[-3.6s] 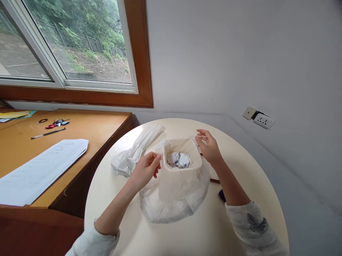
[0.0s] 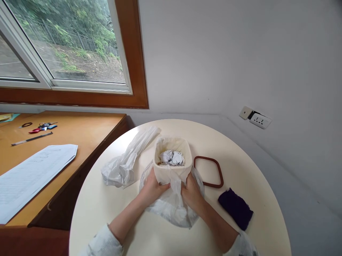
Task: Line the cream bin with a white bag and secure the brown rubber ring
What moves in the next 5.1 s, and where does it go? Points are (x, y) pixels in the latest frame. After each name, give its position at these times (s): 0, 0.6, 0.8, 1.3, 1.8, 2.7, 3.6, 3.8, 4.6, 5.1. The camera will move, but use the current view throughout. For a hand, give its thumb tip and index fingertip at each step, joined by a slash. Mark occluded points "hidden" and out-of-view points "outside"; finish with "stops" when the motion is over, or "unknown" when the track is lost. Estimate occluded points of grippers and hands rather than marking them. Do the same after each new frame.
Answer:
cream square bin: (173, 166) (171, 169) (172, 169) (172, 168) (172, 168) (171, 166) (173, 175) stops
brown rubber ring: (208, 171) (208, 171) (208, 171) (207, 170) (211, 168) (178, 118) (176, 126) (175, 128) (165, 137) (170, 141)
left hand: (172, 182)/(166, 162) (162, 178)/(150, 156) (161, 178)/(152, 157) (166, 178)/(155, 158) (166, 179)/(156, 160) (162, 139)/(167, 138) (159, 139)/(165, 136) (164, 142)/(170, 139) (160, 147)/(160, 152) (160, 146)/(162, 151)
right hand: (177, 182)/(182, 162) (181, 180)/(190, 161) (182, 181)/(188, 162) (210, 179)/(202, 175) (213, 178)/(209, 178) (189, 138)/(184, 136) (190, 143)/(185, 142) (191, 144)/(186, 142) (192, 159)/(185, 160) (193, 161)/(186, 163)

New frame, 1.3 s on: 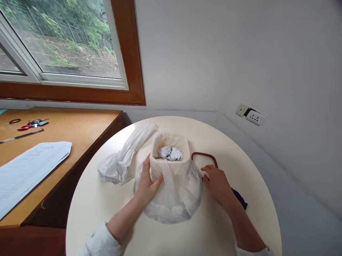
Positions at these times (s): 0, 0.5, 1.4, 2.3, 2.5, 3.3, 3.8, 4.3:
brown rubber ring: (205, 165) (209, 163) (186, 120) (183, 127) (182, 129) (178, 141) (180, 144) (179, 145)
left hand: (164, 173)/(153, 154) (164, 175)/(154, 156) (160, 135)/(164, 135) (157, 135)/(163, 132) (162, 138)/(168, 135) (158, 143)/(157, 148) (158, 142)/(160, 147) (158, 142)/(158, 146)
right hand: (207, 174)/(200, 170) (209, 173)/(206, 173) (187, 134)/(182, 132) (188, 139)/(183, 137) (189, 139)/(184, 137) (190, 154)/(183, 155) (191, 156)/(184, 158) (191, 158)/(184, 161)

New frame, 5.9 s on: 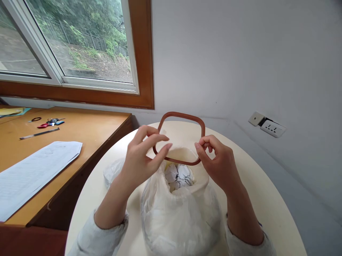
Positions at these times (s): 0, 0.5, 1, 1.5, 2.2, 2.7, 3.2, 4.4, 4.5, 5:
brown rubber ring: (179, 138) (181, 156) (182, 167) (183, 169) (183, 171) (184, 170) (183, 171) stops
left hand: (169, 147)/(169, 140) (162, 139)/(162, 130) (163, 148)/(164, 151) (164, 150)/(164, 155) (163, 152)/(161, 158) (165, 151)/(163, 157) (166, 151)/(166, 157) (168, 150)/(169, 156) (168, 150)/(169, 156) (168, 151)/(169, 160)
right hand: (198, 146)/(201, 151) (201, 151)/(198, 151) (200, 157)/(191, 151) (200, 158)/(191, 153) (200, 160)/(191, 153) (200, 161)/(190, 151) (198, 159)/(188, 152) (182, 167)/(185, 145) (182, 167)/(185, 146) (182, 171)/(182, 146)

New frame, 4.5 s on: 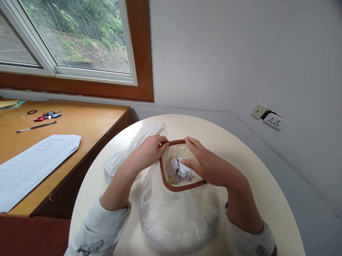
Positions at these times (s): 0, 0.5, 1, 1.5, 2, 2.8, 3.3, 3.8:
cream square bin: (182, 182) (182, 182) (180, 176) (179, 169) (180, 161) (184, 154) (185, 148) (199, 138)
white plastic bin liner: (179, 212) (179, 213) (178, 207) (178, 193) (182, 181) (186, 171) (186, 164) (194, 150)
brown rubber ring: (183, 165) (183, 165) (180, 160) (179, 153) (180, 147) (183, 142) (185, 137) (202, 128)
left hand: (168, 143)/(170, 149) (169, 144)/(169, 153) (166, 143)/(167, 151) (162, 142)/(172, 138) (158, 147)/(158, 152) (170, 154)/(170, 149) (175, 155)/(176, 143) (174, 157)/(178, 137)
right hand: (184, 160)/(186, 138) (183, 164)/(183, 138) (182, 156)/(184, 136) (172, 161)/(180, 140) (199, 137)/(205, 127) (197, 146)/(194, 145) (191, 154)/(192, 157) (208, 142)/(205, 142)

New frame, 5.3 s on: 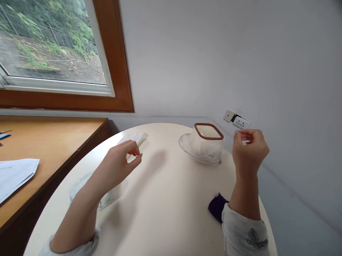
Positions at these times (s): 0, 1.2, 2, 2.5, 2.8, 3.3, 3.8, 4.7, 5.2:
cream square bin: (206, 143) (206, 143) (206, 143) (205, 142) (185, 141) (162, 139) stops
white plastic bin liner: (201, 149) (201, 149) (201, 149) (196, 148) (178, 147) (154, 151) (163, 150) stops
brown rubber ring: (208, 132) (208, 132) (208, 132) (208, 133) (188, 131) (163, 129) stops
purple folded cloth: (219, 207) (219, 207) (219, 207) (219, 207) (219, 207) (219, 207) (222, 222) (151, 178) (146, 177)
left hand: (141, 155)/(137, 158) (110, 153)/(97, 162) (131, 158)/(121, 169) (112, 152)/(96, 160) (108, 151)/(89, 160) (101, 153)/(83, 162) (104, 153)/(86, 158) (137, 191)/(142, 193) (137, 196)/(142, 197)
right hand: (240, 135)/(240, 133) (211, 148)/(225, 165) (188, 156)/(203, 168) (202, 141)/(203, 139) (183, 140)/(185, 138) (154, 140)/(157, 134) (215, 204)/(212, 185) (146, 192)/(147, 175) (155, 193)/(151, 179)

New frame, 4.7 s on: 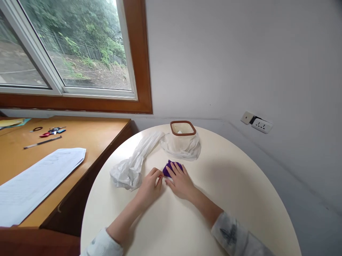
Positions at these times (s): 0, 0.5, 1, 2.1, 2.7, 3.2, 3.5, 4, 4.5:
purple folded cloth: (172, 169) (168, 168) (168, 167) (168, 167) (168, 167) (168, 167) (168, 167) (166, 165) (158, 163)
left hand: (161, 177)/(165, 180) (161, 181)/(165, 183) (168, 218)/(175, 194) (169, 222)/(176, 198) (170, 192)/(172, 196) (177, 175)/(179, 178) (171, 173)/(172, 175) (172, 172)/(175, 169) (166, 169)/(168, 166)
right hand: (167, 180)/(167, 167) (175, 181)/(171, 170) (201, 219)/(196, 196) (200, 220)/(193, 197) (193, 189)/(187, 185) (193, 171)/(192, 174) (193, 171)/(194, 177) (188, 138)/(186, 132) (185, 141)/(185, 141)

